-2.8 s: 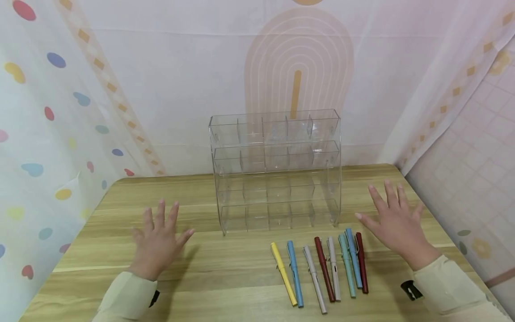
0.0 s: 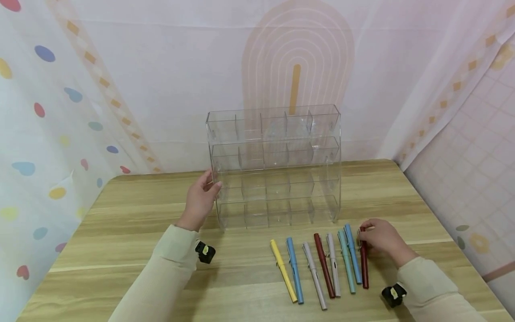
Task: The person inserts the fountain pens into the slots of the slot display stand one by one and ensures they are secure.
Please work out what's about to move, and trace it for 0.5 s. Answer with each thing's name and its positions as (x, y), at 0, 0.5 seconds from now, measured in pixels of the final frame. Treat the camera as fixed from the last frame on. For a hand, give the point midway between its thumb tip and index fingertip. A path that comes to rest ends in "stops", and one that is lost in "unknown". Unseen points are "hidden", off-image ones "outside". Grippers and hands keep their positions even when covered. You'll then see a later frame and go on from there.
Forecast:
dark red fountain pen: (364, 258) (370, 232)
right hand: (347, 231) (359, 206)

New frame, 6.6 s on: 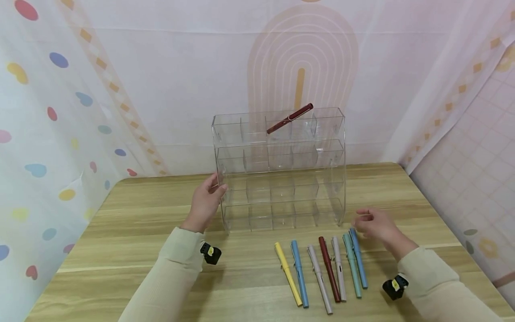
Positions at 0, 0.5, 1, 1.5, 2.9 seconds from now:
blue fountain pen: (358, 258) (358, 258) (359, 257) (361, 257) (368, 188)
right hand: (343, 216) (340, 227) (339, 230) (339, 230) (371, 168)

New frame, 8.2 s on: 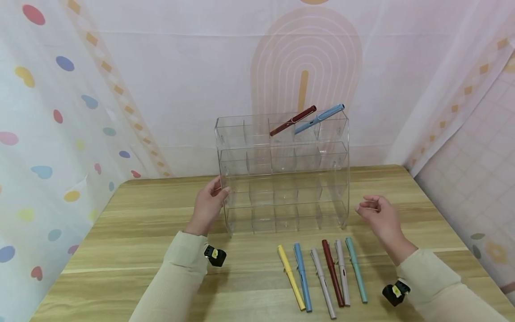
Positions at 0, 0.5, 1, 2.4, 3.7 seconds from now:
mint green fountain pen: (356, 269) (356, 269) (357, 269) (359, 266) (367, 210)
right hand: (347, 202) (341, 226) (336, 235) (337, 238) (363, 185)

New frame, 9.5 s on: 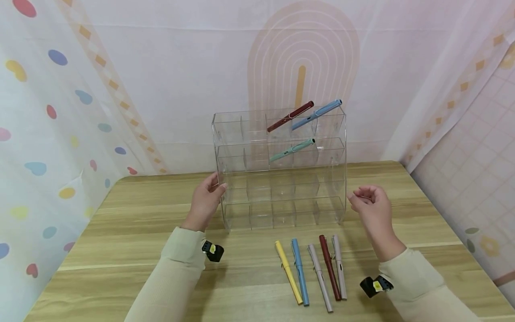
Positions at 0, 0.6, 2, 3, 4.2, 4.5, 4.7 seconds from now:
pale gray fountain pen: (339, 267) (339, 267) (339, 267) (343, 257) (357, 176) (354, 157) (352, 148)
right hand: (340, 192) (329, 219) (319, 240) (327, 228) (363, 159) (364, 146) (362, 139)

